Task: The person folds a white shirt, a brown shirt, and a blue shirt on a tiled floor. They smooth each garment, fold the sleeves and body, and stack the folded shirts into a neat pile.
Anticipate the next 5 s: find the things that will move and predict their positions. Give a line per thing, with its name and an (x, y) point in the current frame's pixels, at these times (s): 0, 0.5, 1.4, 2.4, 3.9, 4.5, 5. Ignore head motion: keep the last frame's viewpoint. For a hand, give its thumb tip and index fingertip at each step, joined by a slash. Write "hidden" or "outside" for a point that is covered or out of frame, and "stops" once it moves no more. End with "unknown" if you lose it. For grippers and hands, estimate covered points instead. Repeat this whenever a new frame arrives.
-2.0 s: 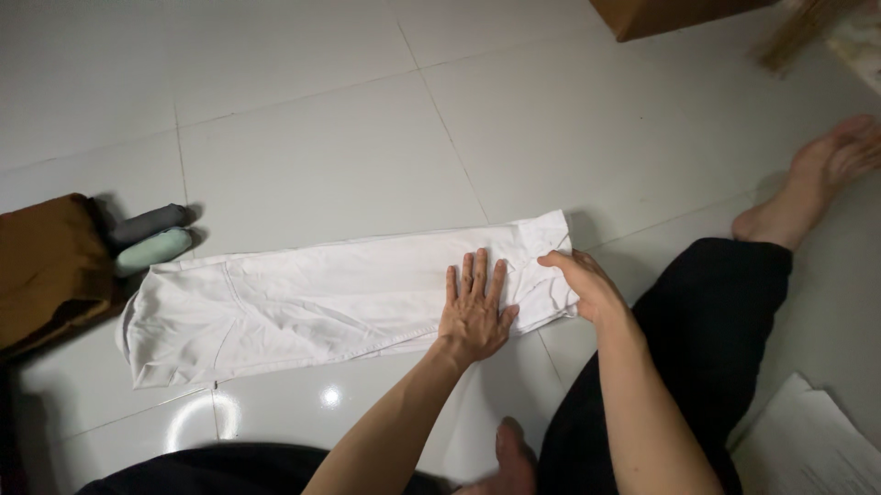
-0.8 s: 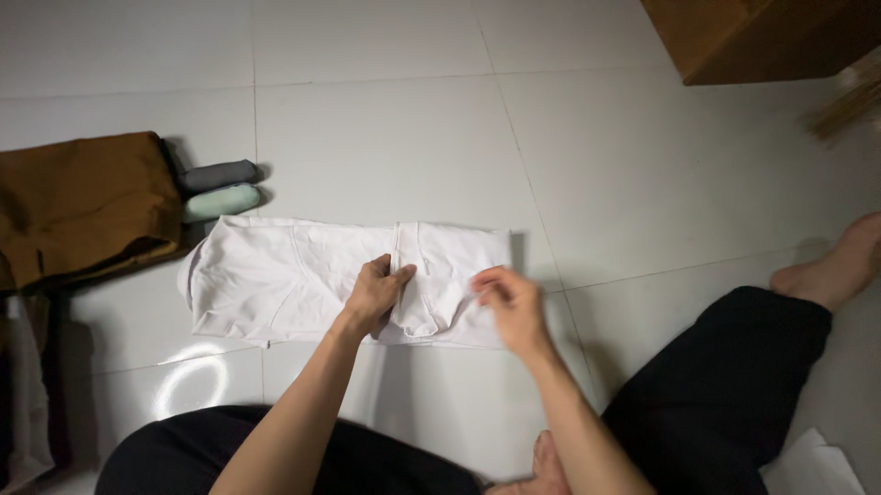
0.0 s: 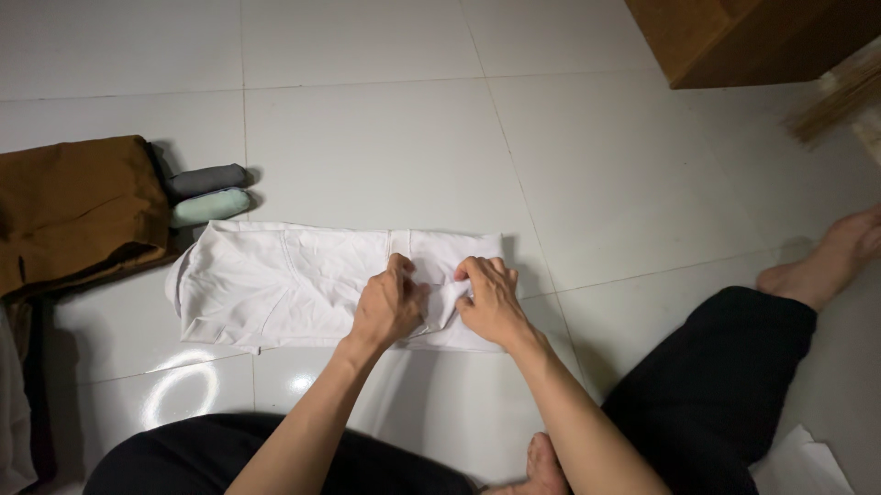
left hand: (421, 288)/(409, 276) (428, 275)/(411, 280) (408, 317)/(394, 308) (433, 288)/(411, 276) (345, 327)/(329, 296) (440, 261)/(427, 227) (399, 265)/(375, 230)
right hand: (465, 301)/(459, 280) (464, 305)/(453, 286) (435, 271)/(442, 247) (441, 293)/(445, 248) (383, 297)/(392, 258) (430, 287)/(443, 245) (443, 281)/(461, 247)

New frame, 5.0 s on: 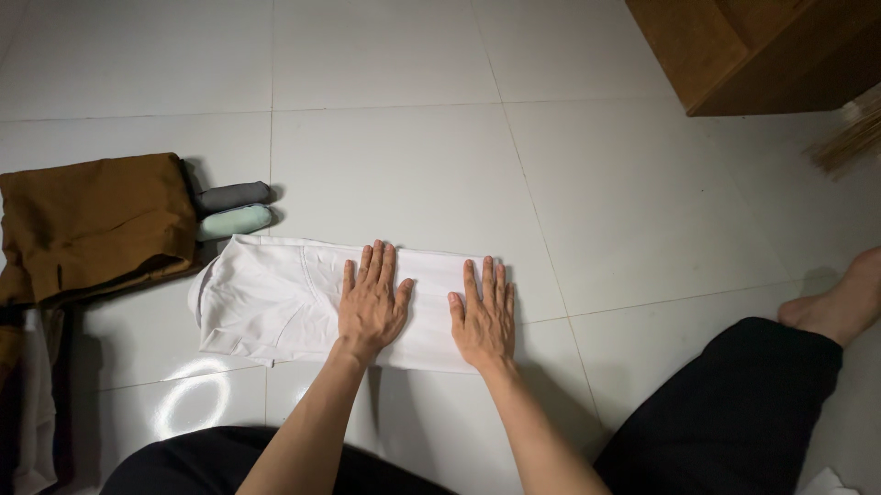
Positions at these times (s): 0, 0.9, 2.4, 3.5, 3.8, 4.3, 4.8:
left hand: (409, 279)/(387, 245) (431, 298)/(421, 264) (448, 299)/(439, 261) (427, 321)/(413, 277) (425, 321)/(417, 278) (431, 310)/(422, 272) (420, 305)/(404, 267)
right hand: (452, 295)/(470, 262) (452, 299)/(470, 266) (454, 296)/(471, 262) (437, 326)/(452, 286) (444, 317)/(455, 282) (443, 306)/(454, 273) (447, 302)/(464, 271)

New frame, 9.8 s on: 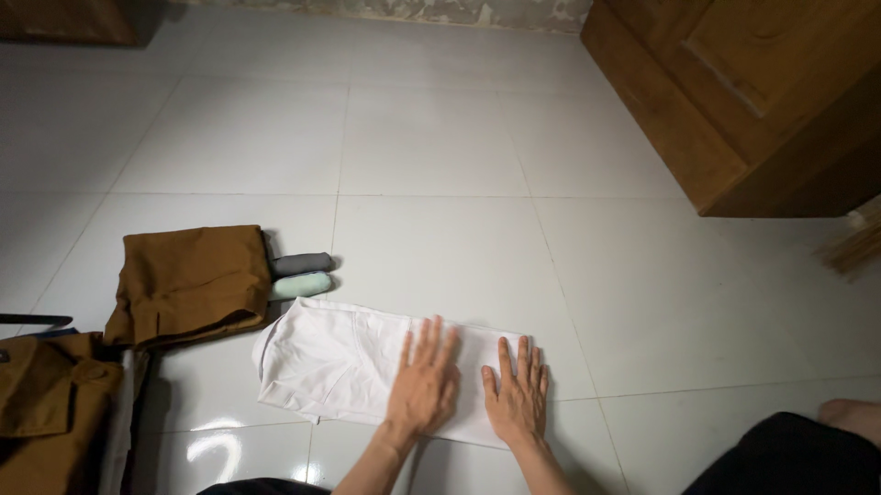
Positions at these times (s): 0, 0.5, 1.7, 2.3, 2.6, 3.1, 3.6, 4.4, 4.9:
white collared shirt: (394, 371) (394, 371) (394, 371) (394, 371) (394, 371) (394, 371) (399, 377) (456, 392) (410, 388)
left hand: (451, 372)/(448, 328) (447, 371)/(437, 334) (443, 380)/(444, 335) (385, 352)/(377, 320) (354, 337)/(333, 309) (463, 400)/(461, 352) (446, 378)/(431, 335) (474, 417)/(471, 369) (386, 343)/(397, 347)
right hand: (486, 370)/(505, 339) (487, 370)/(506, 339) (486, 372)/(504, 340) (485, 373)/(504, 341) (484, 374)/(503, 342) (492, 373)/(518, 342) (519, 382)/(532, 379) (544, 362)/(553, 361) (405, 365)/(425, 362)

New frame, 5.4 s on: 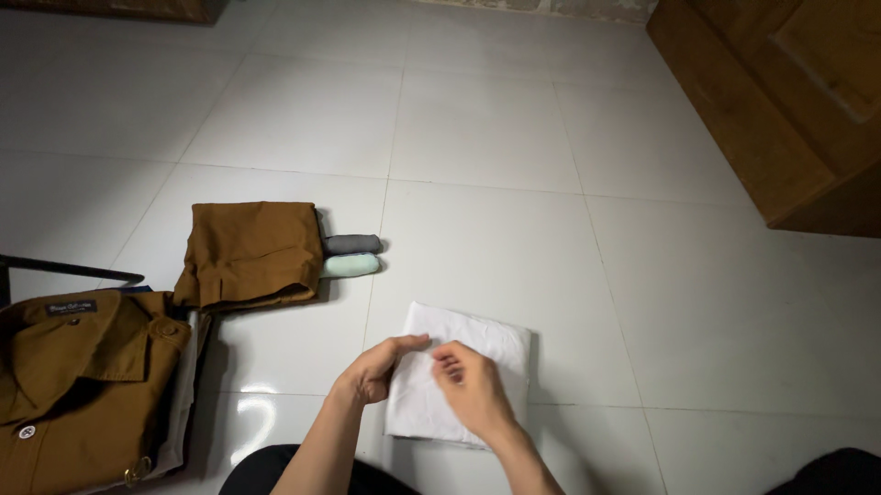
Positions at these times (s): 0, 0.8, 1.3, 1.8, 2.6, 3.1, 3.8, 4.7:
left hand: (419, 331)/(430, 347) (469, 353)/(465, 315) (457, 340)/(436, 301) (432, 323)/(413, 290) (470, 374)/(453, 327) (470, 363)/(470, 321) (449, 339)/(441, 299) (462, 355)/(451, 318)
right hand: (436, 366)/(436, 358) (470, 364)/(487, 329) (473, 362)/(501, 328) (478, 361)/(507, 331) (479, 360)/(509, 331) (476, 365)/(494, 330) (487, 365)/(507, 332) (471, 369)/(489, 336)

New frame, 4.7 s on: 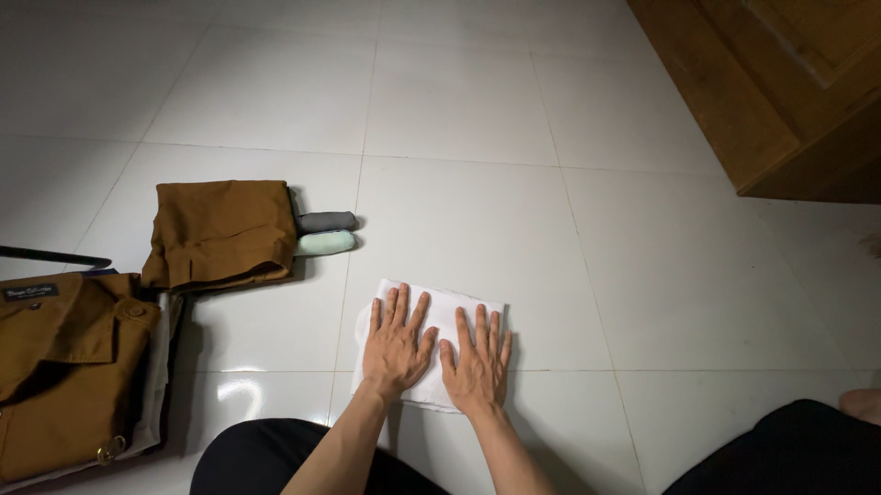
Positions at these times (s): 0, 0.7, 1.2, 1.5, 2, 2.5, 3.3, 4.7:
white collared shirt: (431, 346) (431, 346) (427, 350) (429, 347) (428, 322) (445, 343) (480, 304) (485, 303)
left hand: (433, 329)/(422, 293) (431, 329)/(421, 294) (425, 332)/(411, 291) (428, 327)/(409, 328) (375, 275)/(430, 285) (375, 281)/(424, 274) (419, 282)/(417, 280) (470, 315)/(462, 303)
right hand: (443, 343)/(461, 310) (463, 341)/(494, 313) (486, 343)/(494, 343) (470, 337)/(483, 321) (428, 359)/(411, 324) (507, 366)/(528, 334) (523, 317)/(543, 296) (479, 305)/(481, 298)

